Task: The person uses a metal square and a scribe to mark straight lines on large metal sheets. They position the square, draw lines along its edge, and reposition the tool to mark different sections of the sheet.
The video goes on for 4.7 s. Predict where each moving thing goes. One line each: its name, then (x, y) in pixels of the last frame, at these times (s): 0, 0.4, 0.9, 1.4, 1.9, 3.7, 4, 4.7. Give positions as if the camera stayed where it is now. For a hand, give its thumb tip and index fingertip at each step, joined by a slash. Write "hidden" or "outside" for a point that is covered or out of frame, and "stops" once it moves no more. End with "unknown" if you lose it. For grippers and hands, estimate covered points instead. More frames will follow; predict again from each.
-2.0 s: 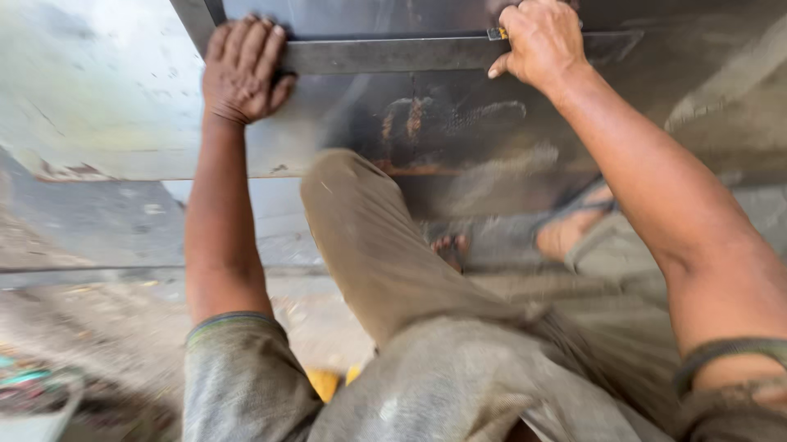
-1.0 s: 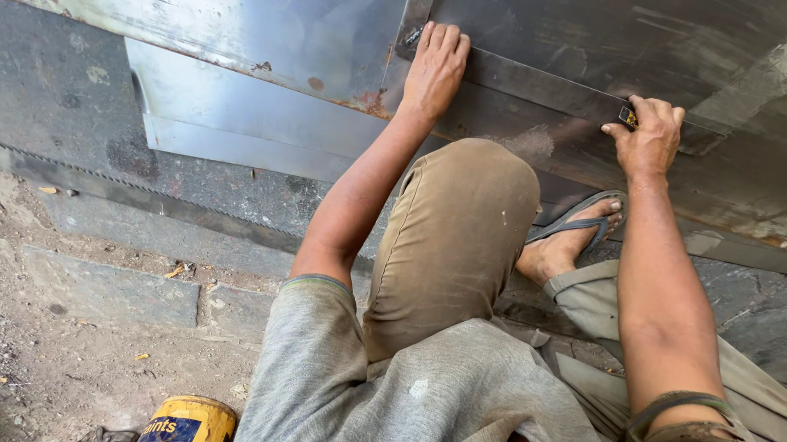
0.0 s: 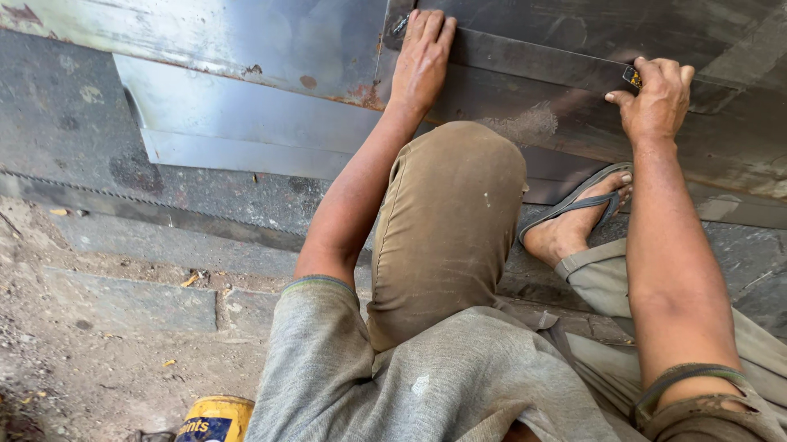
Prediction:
L-shaped metal square: (523, 59) (574, 98) (538, 72) (518, 70) (509, 77) outside outside outside
yellow and black scribe: (635, 76) (675, 145) outside (697, 151) (696, 130) hidden outside outside
left hand: (439, 47)/(448, 17) (492, 51)/(501, 35) (419, 45)/(436, 22) (419, 57)/(424, 17) (417, 60)/(424, 30) (724, 64)/(760, 26) (730, 57)/(765, 19) (751, 90)/(767, 67)
right hand: (612, 104)/(638, 69) (640, 161)/(682, 136) outside (690, 155)/(703, 146) (688, 133)/(700, 126) unknown

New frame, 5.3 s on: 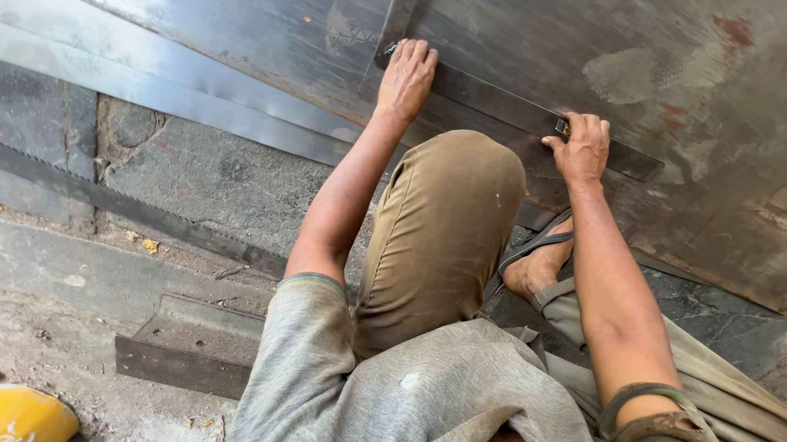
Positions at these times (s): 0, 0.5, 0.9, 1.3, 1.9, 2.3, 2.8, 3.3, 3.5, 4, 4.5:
L-shaped metal square: (492, 101) (488, 101) (508, 107) (513, 107) (491, 113) (486, 114) (472, 119) (472, 124) (483, 118) (685, 164) (698, 174)
yellow and black scribe: (563, 126) (562, 127) (591, 151) (613, 169) (654, 204) (651, 198) (655, 192) (591, 253) (639, 219) (684, 201) (729, 183)
left hand: (425, 69)/(430, 55) (426, 68)/(430, 53) (430, 65)/(432, 60) (420, 71)/(427, 54) (406, 83)/(411, 48) (408, 85)/(412, 54) (399, 85)/(393, 55) (394, 85)/(396, 58) (404, 85)/(404, 55) (653, 161)/(682, 138) (646, 163)/(675, 139)
right hand: (544, 143)/(566, 118) (541, 143)/(564, 119) (736, 162)/(749, 145) (739, 245)/(752, 236) (644, 208)/(657, 202) (646, 200)/(654, 194) (651, 195)/(656, 190) (595, 258)/(595, 255) (631, 223)/(640, 216) unknown

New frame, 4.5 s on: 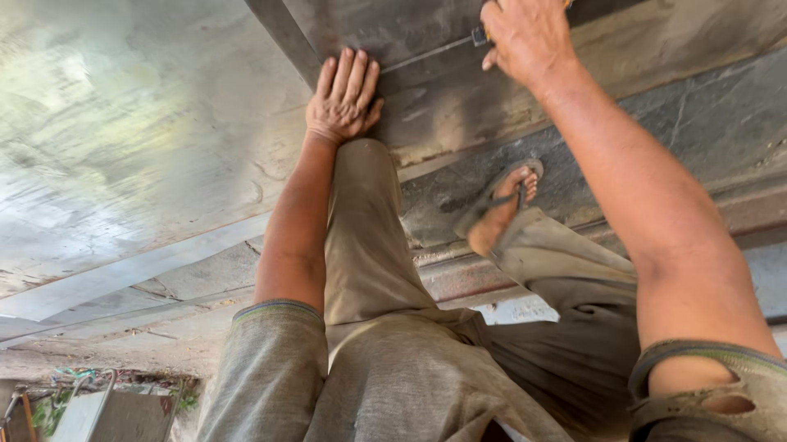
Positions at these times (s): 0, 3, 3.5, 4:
L-shaped metal square: (437, 64) (434, 95) (445, 91) hidden
yellow and black scribe: (488, 33) (466, 118) (465, 118) (468, 135)
left hand: (378, 99)/(372, 62) (389, 101)/(404, 87) (395, 99)/(425, 80) unknown
right hand: (486, 62)/(502, 33) (461, 122)/(465, 116) (464, 124)/(465, 115) (466, 131)/(468, 127)

